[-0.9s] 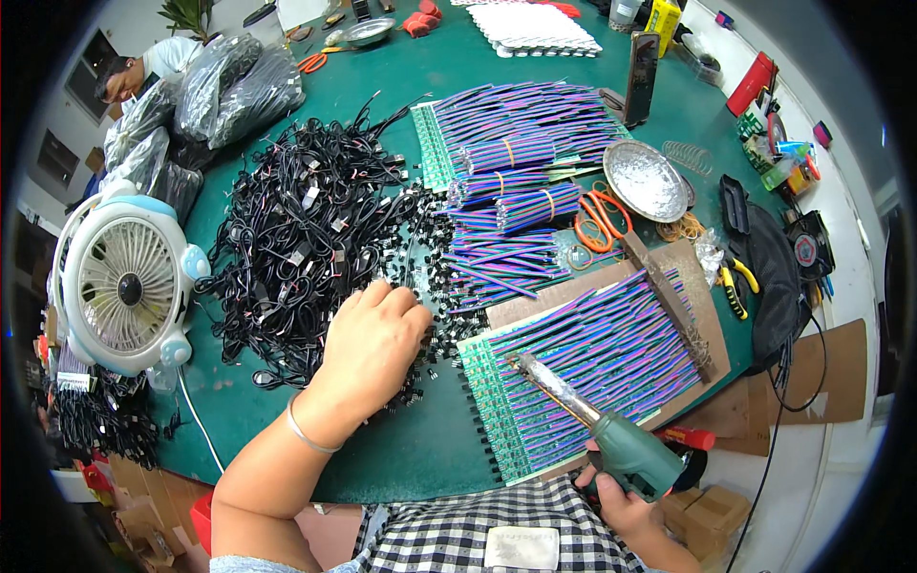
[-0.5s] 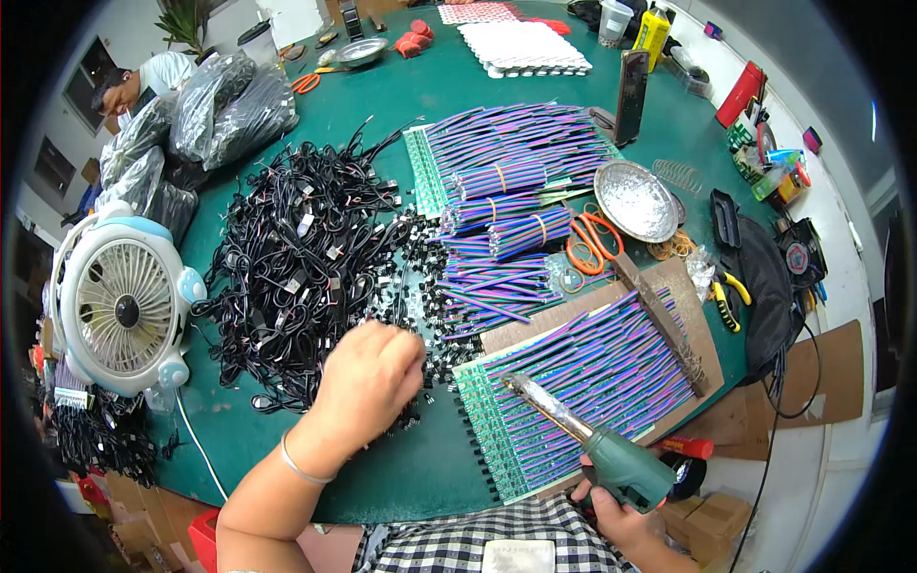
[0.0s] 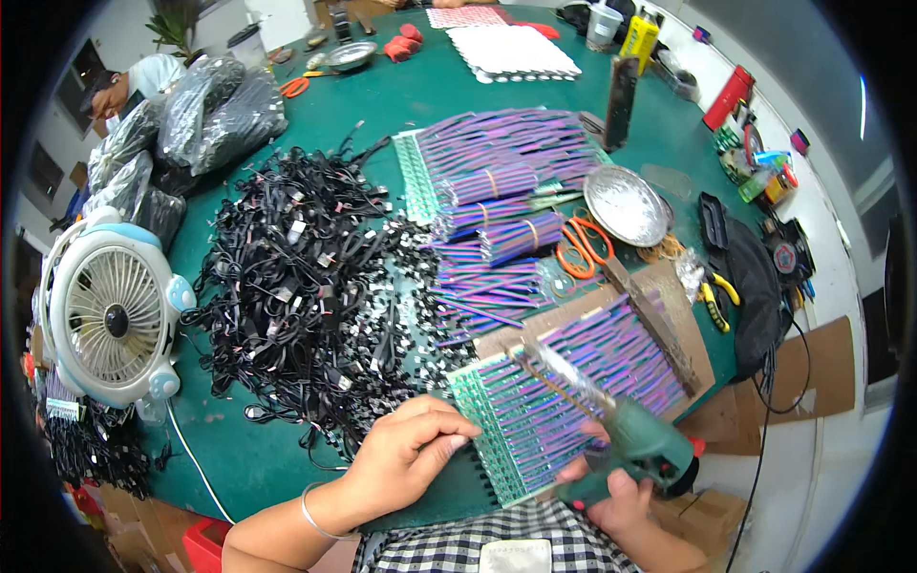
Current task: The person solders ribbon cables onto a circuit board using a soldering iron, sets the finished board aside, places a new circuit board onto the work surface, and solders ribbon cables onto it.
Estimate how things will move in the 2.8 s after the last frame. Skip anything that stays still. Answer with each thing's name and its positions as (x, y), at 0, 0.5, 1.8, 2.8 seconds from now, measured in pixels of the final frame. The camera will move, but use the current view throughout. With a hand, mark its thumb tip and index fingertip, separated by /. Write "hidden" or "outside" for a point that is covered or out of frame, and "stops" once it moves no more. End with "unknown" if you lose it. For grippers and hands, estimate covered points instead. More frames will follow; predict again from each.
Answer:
green soldering gun: (633, 427) (546, 411) (606, 464) (590, 458)
left hand: (458, 442)/(471, 432) (501, 474)/(500, 462) (444, 400)/(444, 397) (445, 402)/(442, 398)
right hand: (606, 473)/(589, 433) (524, 472)/(525, 456) (586, 498)/(581, 464) (577, 492)/(581, 457)

